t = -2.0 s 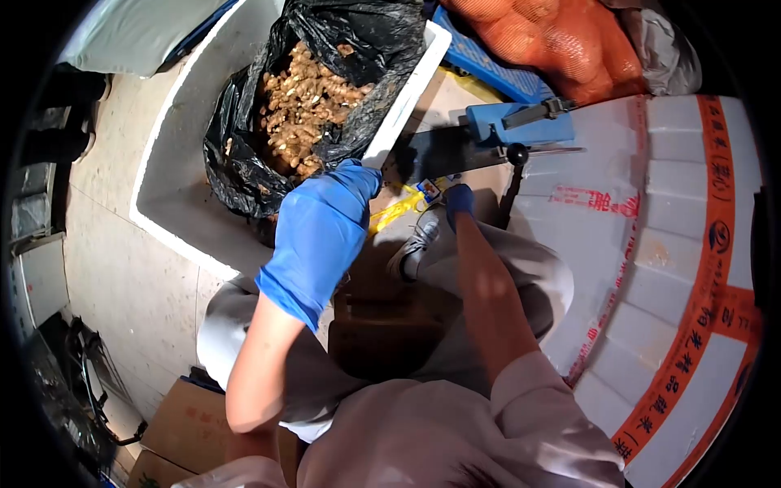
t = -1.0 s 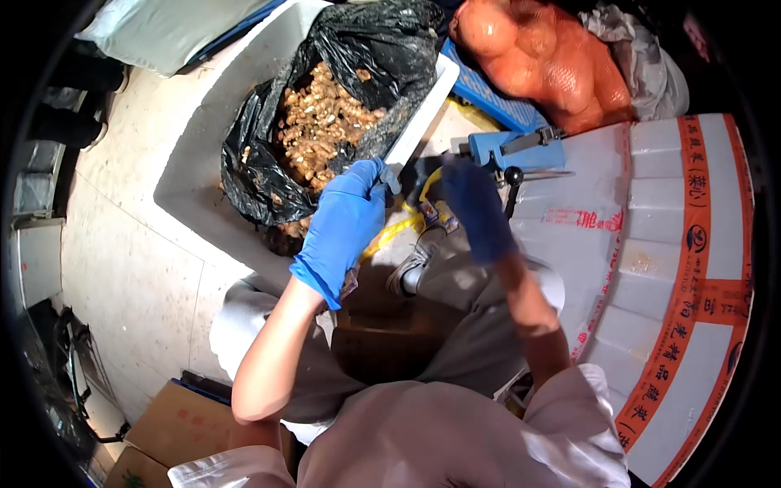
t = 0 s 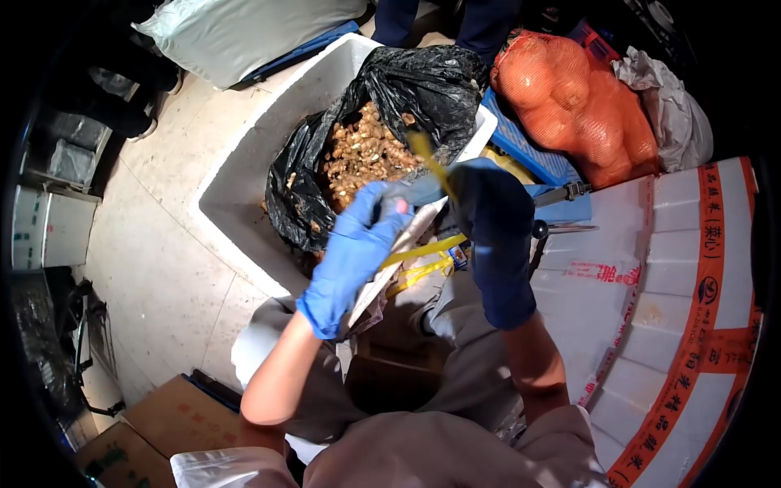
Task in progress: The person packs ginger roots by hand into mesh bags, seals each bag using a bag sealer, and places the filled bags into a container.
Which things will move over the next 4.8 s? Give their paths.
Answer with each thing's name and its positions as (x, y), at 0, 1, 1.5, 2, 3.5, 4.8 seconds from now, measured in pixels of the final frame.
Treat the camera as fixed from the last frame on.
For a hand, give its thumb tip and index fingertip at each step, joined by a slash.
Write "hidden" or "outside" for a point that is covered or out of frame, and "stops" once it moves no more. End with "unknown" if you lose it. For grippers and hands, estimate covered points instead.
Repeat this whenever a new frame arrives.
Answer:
yellow mesh bag: (447, 195) (401, 217) (412, 192) (402, 210) (382, 228) (381, 214)
left hand: (403, 210)/(406, 191) (393, 210)/(429, 213) (378, 192)/(415, 204) (376, 209)/(385, 206) (344, 193)/(350, 185) (347, 202)/(359, 191)
right hand: (450, 190)/(452, 185) (408, 202)/(406, 204) (446, 181)/(453, 221) (421, 193)/(421, 209) (399, 229)/(401, 216) (405, 222)/(405, 205)

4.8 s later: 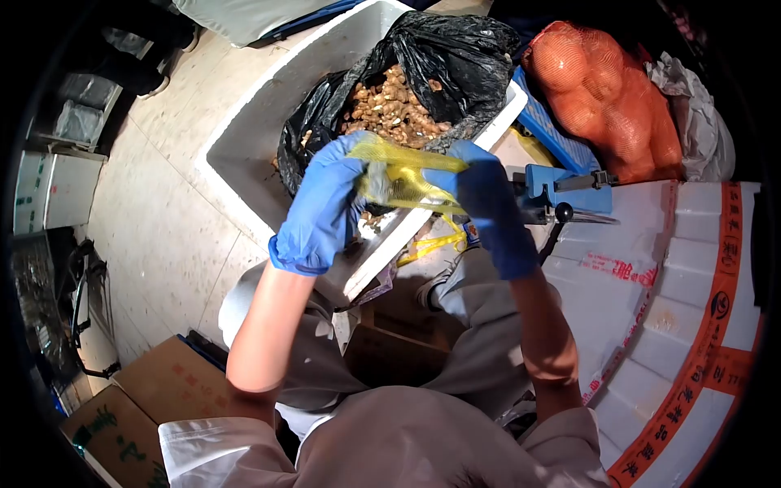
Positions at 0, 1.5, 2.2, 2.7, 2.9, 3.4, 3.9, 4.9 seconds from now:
yellow mesh bag: (409, 171) (414, 176) (417, 172) (432, 184) (426, 185) (409, 263) (355, 190) (369, 178)
left hand: (373, 152)/(387, 142) (393, 167)/(385, 157) (381, 151)/(400, 149) (392, 172)/(430, 165) (394, 167)/(432, 162) (446, 267)/(451, 254) (399, 173)/(386, 119) (383, 130)/(387, 129)
right hand: (432, 183)/(433, 165) (451, 170)/(447, 153) (444, 172)/(434, 165) (458, 185)/(465, 143) (455, 189)/(459, 146) (417, 243)/(406, 210) (357, 284)/(340, 258) (404, 214)/(407, 193)

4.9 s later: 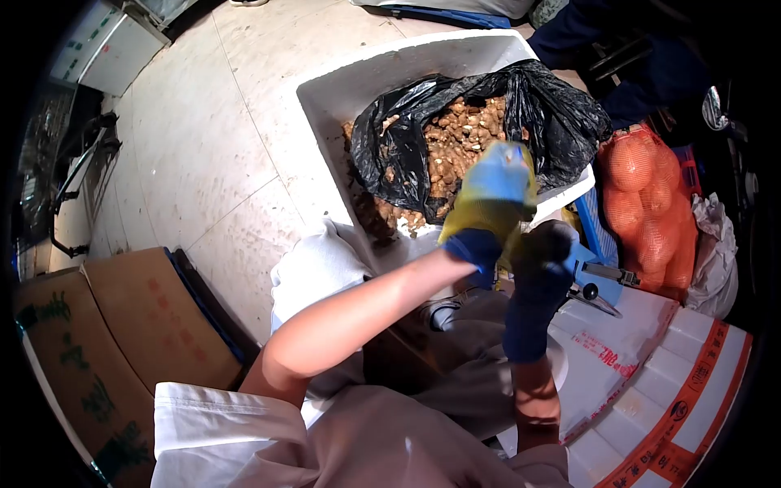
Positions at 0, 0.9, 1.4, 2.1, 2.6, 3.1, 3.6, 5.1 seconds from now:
yellow mesh bag: (491, 199) (274, 138) (278, 145) (278, 147) (293, 143) (299, 142) (305, 142) (378, 176)
large ginger root clump: hidden hidden hidden hidden hidden (374, 175) (432, 159) (484, 120)
left hand: (527, 169)/(524, 167) (300, 103)/(305, 79) (299, 116)/(290, 91) (300, 124)/(296, 100) (324, 120)/(321, 87) (334, 124)/(335, 86) (354, 96)/(355, 89) (412, 81)/(462, 97)
right hand: (521, 246)/(531, 231) (407, 200)/(411, 192) (391, 187)/(394, 189) (380, 199)/(383, 196) (367, 208)/(364, 201) (383, 176)/(393, 162) (468, 165)/(461, 152) (554, 120)/(548, 95)

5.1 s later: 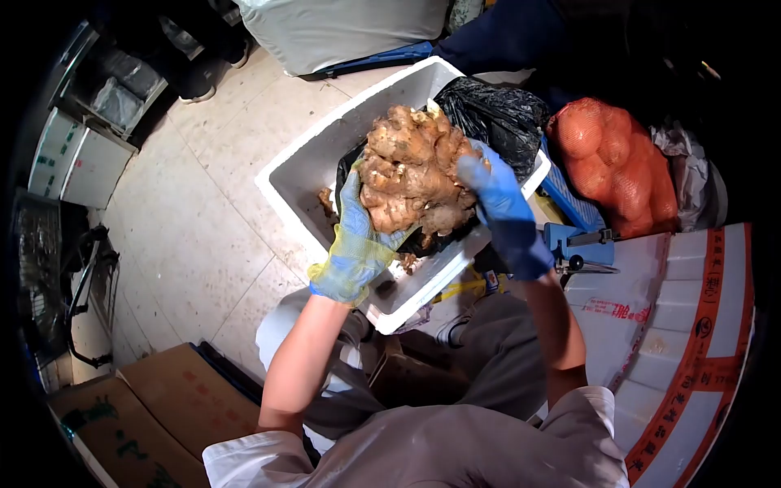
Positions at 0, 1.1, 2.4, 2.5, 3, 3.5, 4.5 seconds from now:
yellow mesh bag: (354, 242) (372, 252) (445, 297) (445, 293) (453, 274) (487, 283) (510, 292)
large ginger root clump: (415, 173) (441, 222) (449, 353) (448, 337) (449, 318) (466, 306) (494, 310)
left hand: (354, 164)/(396, 158) (427, 210)/(422, 181) (448, 342)/(466, 314) (454, 334)/(482, 292) (451, 318)/(478, 264) (471, 301)/(483, 260) (473, 315)/(501, 266)
right hand: (462, 155)/(458, 130) (459, 206)/(462, 189) (465, 250)/(459, 243) (476, 260)/(470, 237) (500, 258)/(496, 235) (515, 270)/(530, 269) (565, 235)/(549, 246)

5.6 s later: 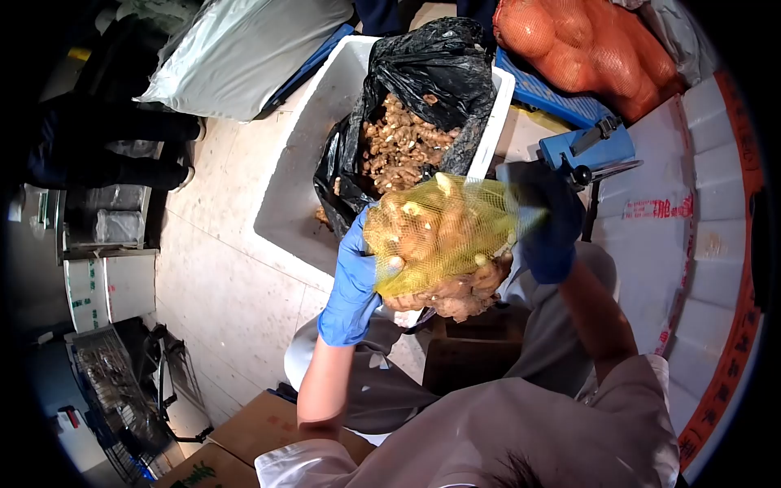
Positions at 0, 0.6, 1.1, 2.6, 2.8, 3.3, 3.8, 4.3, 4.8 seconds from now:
yellow mesh bag: (442, 232) (388, 196) (367, 173) (414, 230) (412, 230) (426, 225) (402, 211) (384, 190) (415, 215)
large ginger root clump: (437, 250) (401, 200) (372, 170) (406, 233) (404, 234) (404, 232) (379, 220) (369, 211) (394, 224)
left hand: (404, 257)/(395, 201) (363, 219)/(344, 179) (342, 181)/(319, 162) (376, 235)/(363, 196) (375, 231)/(362, 194) (376, 228)/(365, 193) (341, 213)/(343, 193) (318, 204)/(336, 189) (355, 210)/(358, 194)
right hand: (517, 195)/(512, 175) (438, 257)/(424, 231) (417, 225)/(413, 241) (480, 190)/(483, 170) (503, 171)/(507, 155) (517, 161)/(519, 150) (484, 192)/(478, 144) (536, 156)/(526, 142) (472, 201)/(475, 186)

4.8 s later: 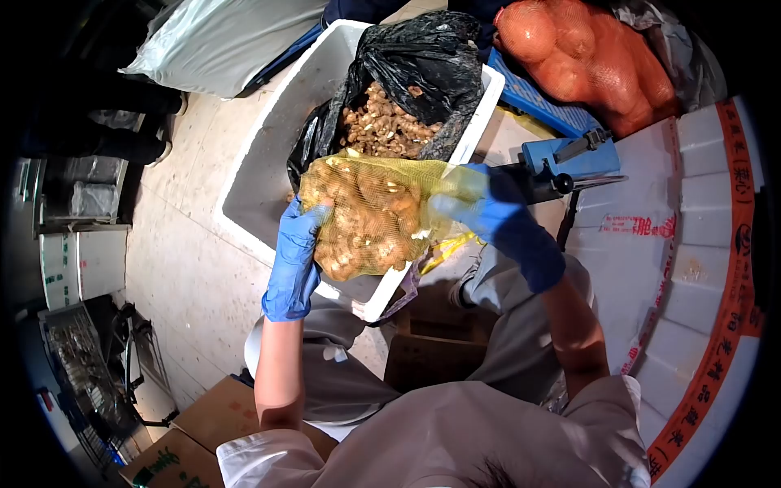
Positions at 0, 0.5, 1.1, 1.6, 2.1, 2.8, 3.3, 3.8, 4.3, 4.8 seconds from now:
yellow mesh bag: (384, 210) (363, 191) (430, 221) (480, 204) (460, 238) (508, 269) (520, 231) (532, 188) (540, 154) (535, 177)
large ginger root clump: (362, 217) (342, 209) (429, 229) (477, 212) (461, 251) (513, 282) (522, 231) (526, 213) (529, 197) (532, 183)
blue bag sealer with lever: (570, 160) (570, 160) (570, 160) (570, 160) (570, 160) (570, 160) (570, 160) (570, 160) (618, 159) (591, 157)
left hand: (322, 199)/(328, 182) (293, 197)/(314, 182) (379, 212)/(388, 213) (483, 255)/(457, 192) (476, 231)/(475, 223) (462, 240)/(495, 212) (519, 217)/(508, 213) (550, 167)/(544, 163) (542, 155)/(539, 150) (542, 156)/(541, 150)
right hand: (445, 200)/(450, 185) (526, 130)/(524, 85) (454, 178)/(454, 180) (501, 162)/(505, 182) (530, 182)/(515, 178) (571, 256)/(551, 250) (618, 257)/(604, 264) (604, 237)/(587, 239) (544, 178)/(547, 177) (490, 207)/(488, 202)

